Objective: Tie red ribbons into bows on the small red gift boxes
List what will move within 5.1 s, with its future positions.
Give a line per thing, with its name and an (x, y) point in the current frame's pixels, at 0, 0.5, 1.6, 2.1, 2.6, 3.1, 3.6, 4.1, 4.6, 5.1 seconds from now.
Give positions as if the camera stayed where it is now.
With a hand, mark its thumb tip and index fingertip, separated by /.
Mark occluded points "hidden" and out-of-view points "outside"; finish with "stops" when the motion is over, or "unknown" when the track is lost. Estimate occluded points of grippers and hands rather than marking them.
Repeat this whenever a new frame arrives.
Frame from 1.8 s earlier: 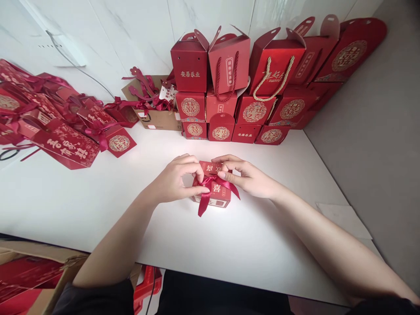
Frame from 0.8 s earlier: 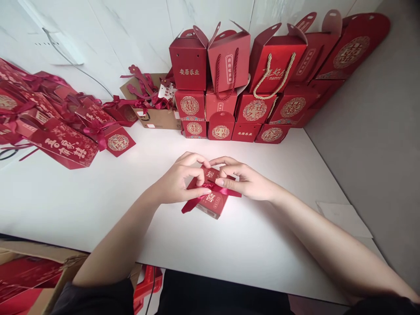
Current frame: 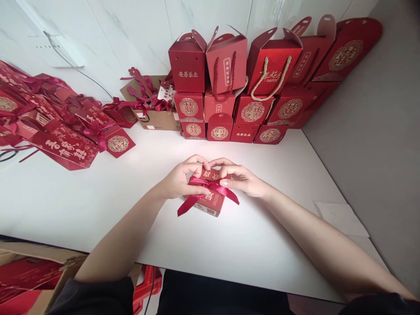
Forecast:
left hand: (210, 192)/(190, 182) (208, 197)/(196, 190) (208, 196)/(195, 187) (192, 184)/(201, 188) (197, 182)/(194, 185) (204, 177)/(193, 185) (212, 197)/(194, 191) (211, 198)/(207, 189) (207, 194)/(192, 183) (203, 180)/(197, 188)
right hand: (221, 183)/(227, 187) (223, 173)/(232, 177) (232, 187)/(231, 193) (225, 185)/(233, 190) (222, 178)/(240, 191) (232, 184)/(251, 197) (221, 183)/(217, 183) (218, 183)/(226, 191) (221, 178)/(223, 189) (225, 179)/(227, 187)

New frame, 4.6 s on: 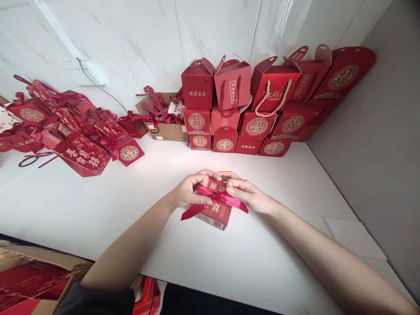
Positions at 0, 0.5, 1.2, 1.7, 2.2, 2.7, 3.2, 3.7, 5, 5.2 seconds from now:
small red gift box with gold characters: (215, 204) (215, 202) (215, 203) (215, 203) (216, 205) (215, 199) (213, 197) (214, 197) (225, 198) (227, 196)
red satin ribbon bow: (214, 195) (214, 194) (215, 195) (215, 195) (217, 195) (214, 190) (213, 189) (214, 191) (226, 191) (227, 190)
left hand: (214, 204)/(199, 193) (210, 190)/(205, 198) (210, 205)/(211, 196) (208, 205)/(212, 195) (208, 205)/(209, 197) (208, 183)/(199, 188) (209, 187)/(195, 194) (209, 187)/(192, 191) (213, 193)/(215, 187) (213, 192)/(220, 188)
right hand: (228, 188)/(229, 199) (232, 190)/(234, 198) (233, 190)/(241, 198) (233, 190)/(240, 198) (231, 188)/(239, 198) (250, 175)/(241, 180) (241, 185)/(239, 180) (244, 197)/(247, 193) (243, 192)/(243, 205) (244, 191)/(242, 205)

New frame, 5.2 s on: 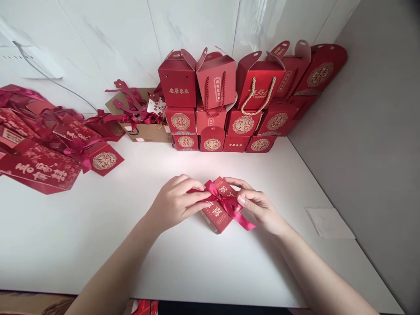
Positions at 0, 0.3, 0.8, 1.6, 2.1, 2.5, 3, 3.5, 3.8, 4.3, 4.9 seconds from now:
small red gift box with gold characters: (220, 205) (221, 203) (224, 204) (226, 207) (227, 211) (227, 211) (225, 211) (216, 205) (216, 205) (217, 207) (217, 211)
red satin ribbon bow: (220, 198) (220, 197) (224, 199) (226, 202) (228, 207) (227, 207) (224, 207) (216, 202) (215, 201) (216, 203) (211, 206)
left hand: (205, 201)/(212, 197) (206, 197)/(206, 201) (205, 198)/(192, 207) (207, 187)/(206, 182) (224, 207)/(221, 208) (223, 207)/(221, 208) (207, 202)/(215, 195) (202, 192)/(191, 202) (211, 208)/(195, 203) (212, 211)/(198, 203) (209, 198)/(199, 207)
right hand: (237, 197)/(236, 212) (237, 196)/(242, 211) (238, 192)/(245, 209) (242, 191)/(247, 210) (239, 194)/(244, 210) (241, 190)/(242, 206) (253, 206)/(257, 224) (244, 215)/(245, 226) (245, 208)/(250, 226) (248, 203)/(246, 204) (217, 207)/(217, 208)

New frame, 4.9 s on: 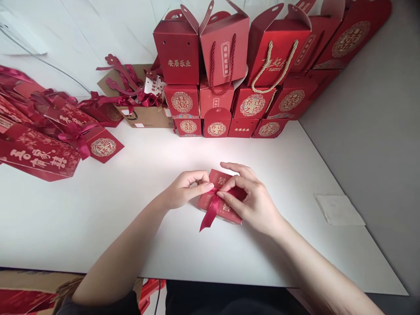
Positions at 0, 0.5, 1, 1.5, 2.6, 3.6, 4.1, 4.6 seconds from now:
small red gift box with gold characters: (222, 197) (225, 196) (225, 200) (223, 201) (221, 186) (219, 195) (218, 190) (218, 190)
red satin ribbon bow: (216, 192) (223, 190) (223, 195) (223, 195) (220, 181) (218, 190) (218, 185) (226, 185)
left hand: (214, 184)/(203, 193) (213, 186)/(203, 197) (216, 200)/(200, 199) (211, 188)/(196, 200) (205, 178)/(195, 191) (209, 181)/(188, 191) (194, 168)/(181, 179) (202, 178)/(199, 185)
right hand: (222, 193)/(223, 194) (241, 175)/(232, 177) (238, 183)/(246, 202) (241, 183)/(251, 200) (248, 176)/(248, 192) (247, 200)/(249, 209) (259, 173)/(257, 185) (256, 180)/(252, 183)

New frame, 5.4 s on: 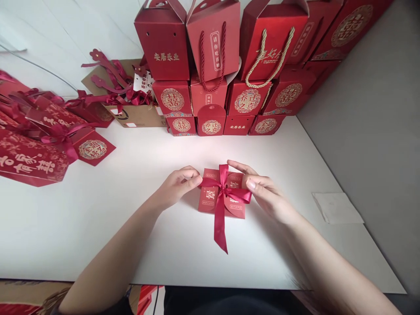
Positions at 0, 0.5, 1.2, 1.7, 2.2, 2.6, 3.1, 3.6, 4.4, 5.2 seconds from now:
small red gift box with gold characters: (222, 193) (222, 194) (223, 194) (226, 196) (229, 193) (205, 164) (144, 149) (82, 153) (46, 147) (41, 144)
red satin ribbon bow: (222, 187) (222, 188) (223, 190) (225, 192) (227, 188) (205, 162) (137, 137) (69, 138) (30, 132) (22, 125)
large red floral gift box: (30, 161) (30, 161) (30, 161) (30, 161) (30, 161) (30, 161) (30, 161) (9, 175) outside outside
red ribboned box with round gold emblem: (93, 149) (93, 149) (93, 149) (93, 149) (93, 149) (93, 149) (93, 149) (45, 165) (3, 160) (3, 160)
left hand: (203, 177)/(197, 188) (202, 184)/(186, 194) (200, 186)/(191, 194) (202, 173)/(198, 166) (210, 223)/(200, 155) (195, 180)/(185, 149) (148, 162)/(132, 145) (109, 156)/(70, 163) (82, 147)/(71, 146) (189, 136)/(163, 124)
right hand: (246, 182)/(244, 201) (240, 196)/(250, 200) (245, 183)/(252, 205) (249, 183)/(251, 206) (257, 162)/(247, 171) (259, 157)/(253, 162) (254, 161)/(249, 168) (251, 163)/(247, 171) (246, 164)/(241, 172) (266, 124)/(281, 114)

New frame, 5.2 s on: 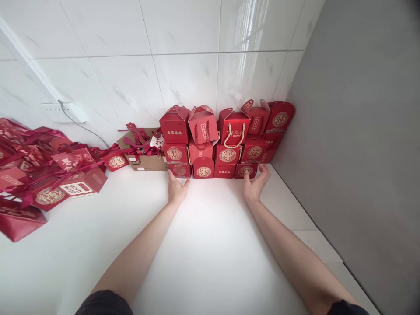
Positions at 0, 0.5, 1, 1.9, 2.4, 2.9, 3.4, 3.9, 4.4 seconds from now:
red gift box with gold rope handles: hidden (256, 150) (226, 176) (200, 206) stops
loose red satin ribbon: hidden hidden hidden (147, 143) (216, 196) (218, 205) (218, 217) (222, 215) (233, 197)
left hand: (190, 178)/(170, 169) (184, 181)/(173, 171) (156, 173)/(153, 168) (151, 140)/(148, 146) (216, 196)/(214, 201) (210, 223)/(208, 224) (207, 235)/(221, 215) (231, 210)/(227, 209) (213, 230)/(218, 232)
right hand: (247, 171)/(258, 164) (247, 153)/(272, 134) (242, 194)/(235, 150) (235, 197)/(228, 183) (216, 176)/(203, 181) (230, 186)/(227, 183) (239, 183)/(235, 183) (230, 189)/(226, 190) (253, 164)/(249, 164)

